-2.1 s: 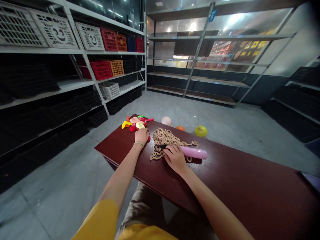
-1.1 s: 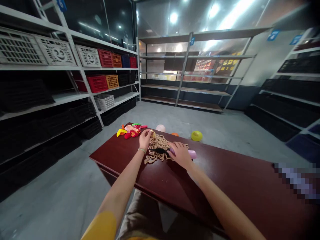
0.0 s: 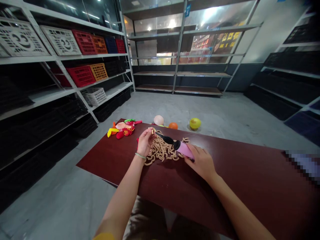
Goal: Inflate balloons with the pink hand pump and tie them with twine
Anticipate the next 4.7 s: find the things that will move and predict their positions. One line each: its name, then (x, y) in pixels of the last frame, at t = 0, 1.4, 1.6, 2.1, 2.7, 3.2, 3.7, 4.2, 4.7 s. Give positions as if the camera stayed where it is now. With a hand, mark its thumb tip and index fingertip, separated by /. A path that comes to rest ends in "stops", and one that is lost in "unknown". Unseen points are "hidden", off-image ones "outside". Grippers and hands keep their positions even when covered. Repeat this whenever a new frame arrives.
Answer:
pale yellow balloon: (153, 131) (156, 132) (156, 132) (157, 132) (156, 130) (154, 134) (161, 114) (163, 110) (159, 88)
left hand: (152, 130)/(153, 129) (159, 133)/(155, 128) (159, 133)/(152, 131) (160, 134)/(153, 134) (158, 132)/(159, 130) (154, 131)/(159, 135) (164, 112)/(169, 120) (178, 117)/(179, 125) (173, 100)/(174, 109)
right hand: (186, 155)/(187, 145) (185, 155)/(185, 144) (185, 155)/(185, 144) (186, 155)/(186, 145) (182, 155)/(183, 145) (180, 155)/(180, 143) (183, 152)/(188, 141) (185, 152)/(189, 142) (182, 154)/(186, 144)

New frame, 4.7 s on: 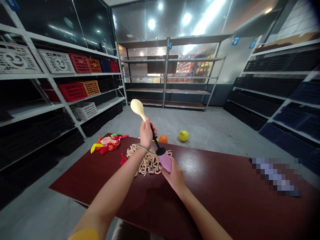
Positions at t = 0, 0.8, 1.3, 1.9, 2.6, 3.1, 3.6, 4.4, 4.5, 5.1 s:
pale yellow balloon: (137, 107) (131, 103) (136, 125) (134, 133) (118, 142) (105, 139) (121, 137) (114, 130) (109, 122) (114, 123)
left hand: (149, 117)/(151, 124) (143, 115)/(144, 121) (146, 133)/(148, 137) (148, 140)/(149, 144) (136, 144)/(137, 146) (128, 141)/(127, 143) (139, 141)/(141, 144) (134, 135)/(135, 137) (130, 132)/(131, 134) (134, 130)/(136, 134)
right hand: (163, 166)/(167, 156) (161, 168)/(165, 156) (163, 167)/(164, 155) (166, 165)/(167, 155) (171, 162)/(171, 153) (169, 165)/(167, 154) stops

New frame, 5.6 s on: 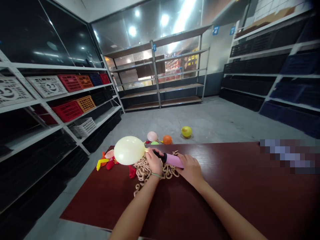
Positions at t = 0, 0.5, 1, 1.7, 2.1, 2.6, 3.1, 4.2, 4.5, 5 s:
pale yellow balloon: (130, 150) (109, 143) (102, 135) (107, 134) (124, 140) (106, 119) (120, 129) (112, 133) (126, 135) (118, 126)
left hand: (149, 146)/(155, 151) (135, 139)/(138, 142) (130, 136)/(133, 140) (133, 138)/(137, 142) (146, 142)/(151, 146) (130, 131)/(134, 135) (144, 135)/(148, 140) (139, 137)/(142, 140) (151, 142)/(155, 146) (145, 134)/(148, 139)

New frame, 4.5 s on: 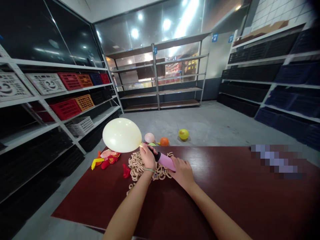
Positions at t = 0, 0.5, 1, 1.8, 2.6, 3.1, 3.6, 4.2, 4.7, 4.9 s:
pale yellow balloon: (122, 135) (115, 126) (114, 124) (110, 126) (127, 130) (136, 132) (149, 136) (156, 140) (162, 131) (156, 132)
pink hand pump: (165, 160) (166, 158) (163, 159) (165, 161) (161, 165) stops
left hand: (146, 144)/(150, 148) (141, 136)/(144, 140) (138, 133)/(140, 138) (131, 143)/(134, 145) unknown
right hand: (171, 168)/(171, 159) (172, 165)/(173, 156) (170, 168)/(170, 158) (170, 167)/(171, 157) (167, 169)/(166, 159) (166, 169)/(167, 158) (159, 159)/(149, 152) (153, 154)/(148, 153) (157, 150)/(148, 149) (155, 154)/(140, 151)

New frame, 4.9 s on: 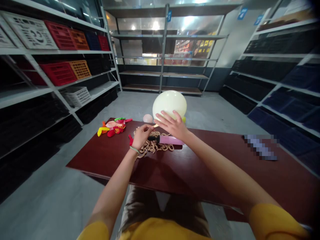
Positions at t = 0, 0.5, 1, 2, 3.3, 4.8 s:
pale yellow balloon: (170, 107) (113, 130) (130, 127) (187, 147) (168, 113) (170, 117)
piece of tan twine: hidden (136, 157) (159, 155) (166, 129) (166, 130) (168, 132)
left hand: (153, 127)/(154, 130) (121, 146)/(122, 146) (126, 144)/(128, 144) (165, 130)/(165, 129) stops
right hand: (164, 128)/(152, 122) (141, 156)/(136, 157) (156, 147)/(153, 148) (169, 122)/(165, 124) (167, 135)/(167, 131) (174, 135)/(173, 137)

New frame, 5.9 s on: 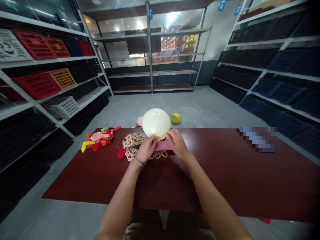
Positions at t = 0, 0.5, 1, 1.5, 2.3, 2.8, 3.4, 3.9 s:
piece of tan twine: (161, 139) (160, 140) (160, 136) (155, 133) (158, 140) stops
right hand: (167, 135)/(166, 138) (162, 137)/(163, 144) (167, 135)/(165, 136) (165, 137)/(164, 137) (162, 141)/(162, 144) (163, 139)/(160, 139) (162, 141)/(159, 143) (162, 140)/(160, 139)

